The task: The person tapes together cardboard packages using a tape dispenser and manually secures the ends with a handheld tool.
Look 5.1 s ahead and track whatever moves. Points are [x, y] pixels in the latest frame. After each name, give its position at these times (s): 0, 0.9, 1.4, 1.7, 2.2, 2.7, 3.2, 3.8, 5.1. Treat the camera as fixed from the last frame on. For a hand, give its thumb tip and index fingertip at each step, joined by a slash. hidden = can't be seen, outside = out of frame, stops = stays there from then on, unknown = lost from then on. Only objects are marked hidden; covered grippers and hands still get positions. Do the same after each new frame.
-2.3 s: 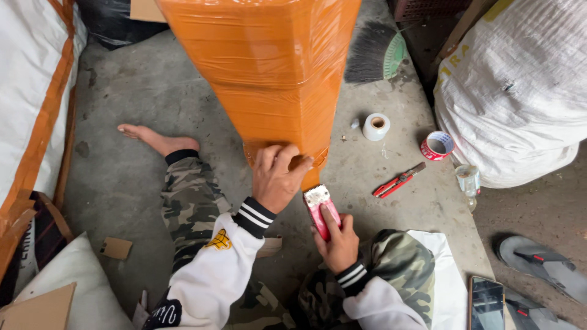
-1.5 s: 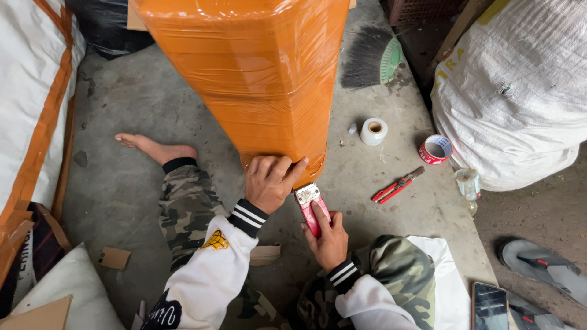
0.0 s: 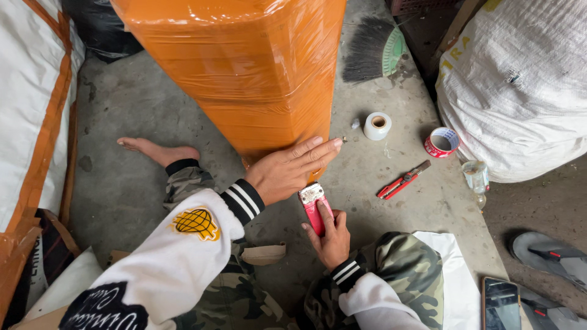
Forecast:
tall orange tape-wrapped package: [261, 90] [262, 101] [262, 96] [262, 96] [264, 95] [264, 95] [269, 93] [273, 96] [289, 89]
red tape dispenser with orange tape: [316, 208] [316, 214] [313, 209] [312, 208] [331, 210] [328, 224] stops
left hand: [305, 174]/[317, 148] [302, 180]/[307, 157] [302, 179]/[310, 155] [301, 191]/[298, 176] [301, 203]/[294, 191] [274, 185]/[226, 166] [292, 166]/[222, 147] [291, 179]/[240, 156] [234, 139]/[246, 138]
right hand: [304, 225]/[321, 201] [311, 237]/[317, 208] [310, 233]/[313, 198] [313, 233]/[311, 198] [326, 232]/[332, 208] [306, 196]/[330, 161] [301, 158]/[327, 116] [301, 175]/[326, 122] [280, 225]/[299, 189]

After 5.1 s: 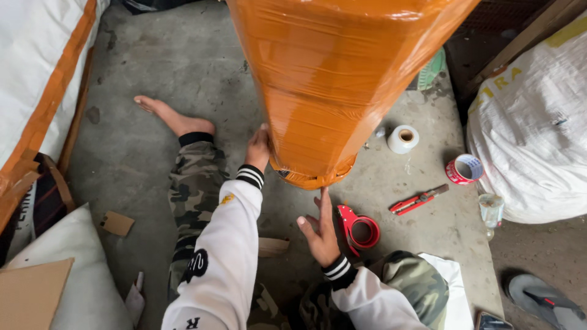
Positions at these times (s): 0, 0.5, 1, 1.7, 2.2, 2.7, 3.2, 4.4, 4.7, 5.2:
tall orange tape-wrapped package: [326, 90] [325, 93] [321, 98] [308, 98] [306, 102] [302, 96] [307, 96] [308, 95] [305, 92] [302, 95]
red tape dispenser with orange tape: [360, 230] [360, 230] [360, 230] [360, 230] [360, 230] [360, 230] [360, 232] [358, 257] [352, 224] [348, 215]
left hand: [262, 128]/[273, 130] [279, 189]/[266, 181] [238, 157]/[246, 150] [278, 200]/[267, 178] [284, 195]/[277, 182] [285, 196]/[275, 183] [292, 225]/[293, 219] [335, 200]/[337, 194] [334, 188]/[354, 176] [333, 188]/[350, 180]
right hand: [300, 223]/[325, 191] [341, 182]/[351, 161] [348, 201]/[361, 188] [349, 173]/[355, 154] [353, 176]/[357, 156] [355, 180]/[358, 163] [343, 239]/[355, 210] [340, 274]/[351, 253] [333, 248]/[343, 221] [328, 239]/[338, 213]

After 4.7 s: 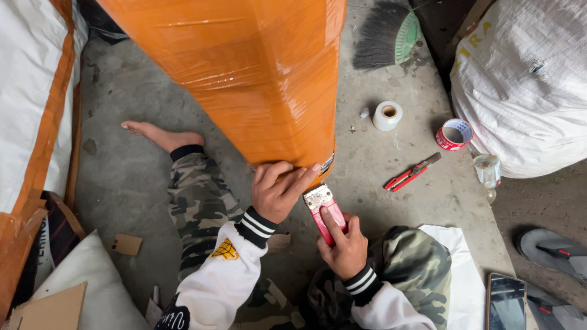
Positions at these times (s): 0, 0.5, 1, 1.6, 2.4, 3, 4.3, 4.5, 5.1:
tall orange tape-wrapped package: [261, 84] [260, 88] [259, 88] [254, 84] [249, 90] [258, 90] [269, 94] stops
red tape dispenser with orange tape: [326, 213] [321, 203] [321, 205] [319, 214] [323, 215] [315, 214] [354, 234] [353, 232] [352, 240]
left hand: [303, 179]/[316, 165] [304, 179]/[316, 168] [302, 183]/[314, 180] [310, 186]/[322, 170] [305, 178]/[325, 148] [304, 181]/[326, 153] [266, 207]/[266, 205] [235, 163]/[239, 163] [267, 177]/[270, 178]
right hand: [321, 237]/[324, 209] [315, 229]/[318, 202] [314, 228]/[318, 202] [311, 230]/[316, 204] [319, 240]/[322, 213] [315, 240]/[314, 207] [361, 228]/[364, 211] [362, 225]/[367, 211] [355, 234]/[367, 207]

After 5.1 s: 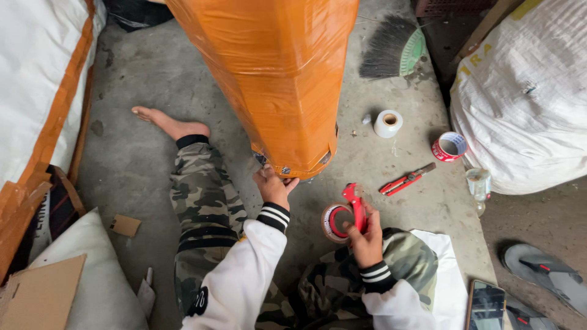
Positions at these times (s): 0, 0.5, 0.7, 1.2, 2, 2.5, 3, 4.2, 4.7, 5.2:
tall orange tape-wrapped package: [283, 81] [284, 73] [284, 73] [284, 73] [284, 73] [284, 73] [284, 73] [269, 69] [265, 67] [261, 64]
red tape dispenser with orange tape: [346, 216] [332, 227] [334, 222] [348, 237] [343, 246] [335, 244] [336, 237] [326, 195] stops
left hand: [268, 164]/[271, 166] [316, 198]/[319, 207] [315, 189]/[313, 190] [298, 191]/[314, 208] [313, 233]/[315, 238] [303, 213]/[291, 213] [314, 204]/[307, 192] [307, 163]/[314, 154] [308, 152]/[312, 149] [312, 165]/[318, 147]
right hand: [347, 223]/[360, 199] [335, 252]/[331, 222] [335, 248]/[336, 219] [343, 252]/[351, 233] [342, 261]/[352, 248] [339, 263]/[336, 243] [338, 258]/[339, 234] [322, 217]/[327, 191] stops

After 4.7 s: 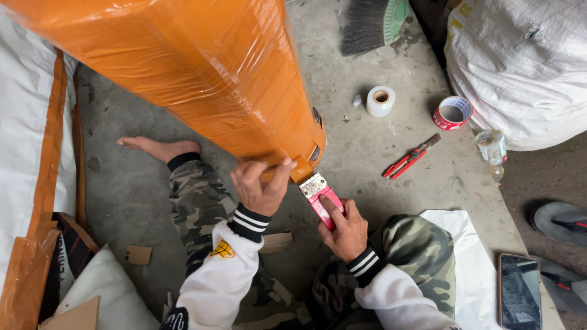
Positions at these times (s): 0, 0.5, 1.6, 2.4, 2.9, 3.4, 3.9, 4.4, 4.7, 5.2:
tall orange tape-wrapped package: [220, 81] [220, 76] [228, 83] [235, 86] [238, 90] [244, 94] stops
red tape dispenser with orange tape: [323, 201] [323, 201] [321, 200] [326, 242] [335, 236] [355, 241] [366, 261] [370, 262] [373, 260] [357, 262]
left hand: [290, 161]/[289, 161] [296, 174]/[300, 154] [300, 178]/[307, 152] [307, 205]/[310, 188] [242, 164]/[247, 164] [303, 189]/[315, 193] [328, 223]/[333, 220] [349, 226]/[350, 220] [293, 232]/[292, 225] [301, 210]/[318, 226]
right hand: [323, 224]/[323, 197] [322, 225]/[324, 198] [322, 227]/[319, 197] [329, 241]/[324, 223] [339, 241]/[337, 217] [354, 262]/[364, 232] [376, 273]/[382, 240] [380, 274]/[384, 240] [381, 278]/[391, 245] [363, 280]/[359, 257]

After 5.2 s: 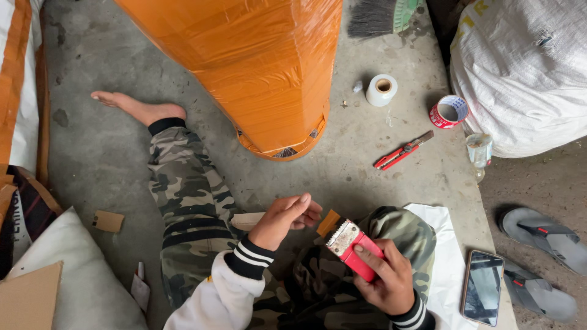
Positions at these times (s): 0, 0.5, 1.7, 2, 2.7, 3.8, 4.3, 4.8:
tall orange tape-wrapped package: [261, 66] [261, 66] [229, 35] [228, 31] [224, 36] [244, 45] stops
red tape dispenser with orange tape: [354, 248] [348, 235] [336, 170] [336, 171] [340, 175] [331, 166] [329, 210] [349, 198]
left hand: [302, 193]/[316, 210] [324, 199]/[321, 198] [309, 127]/[312, 122] [307, 118]/[333, 110] [311, 138]/[311, 116] [309, 149]/[310, 121] [310, 168]/[316, 147] [294, 174]/[303, 164]
right hand: [358, 266]/[358, 244] [350, 263]/[351, 231] [338, 196]/[340, 165] [337, 196]/[339, 167] [340, 200]/[344, 172] [335, 191]/[330, 167] [332, 215]/[327, 198] [353, 206]/[356, 184]

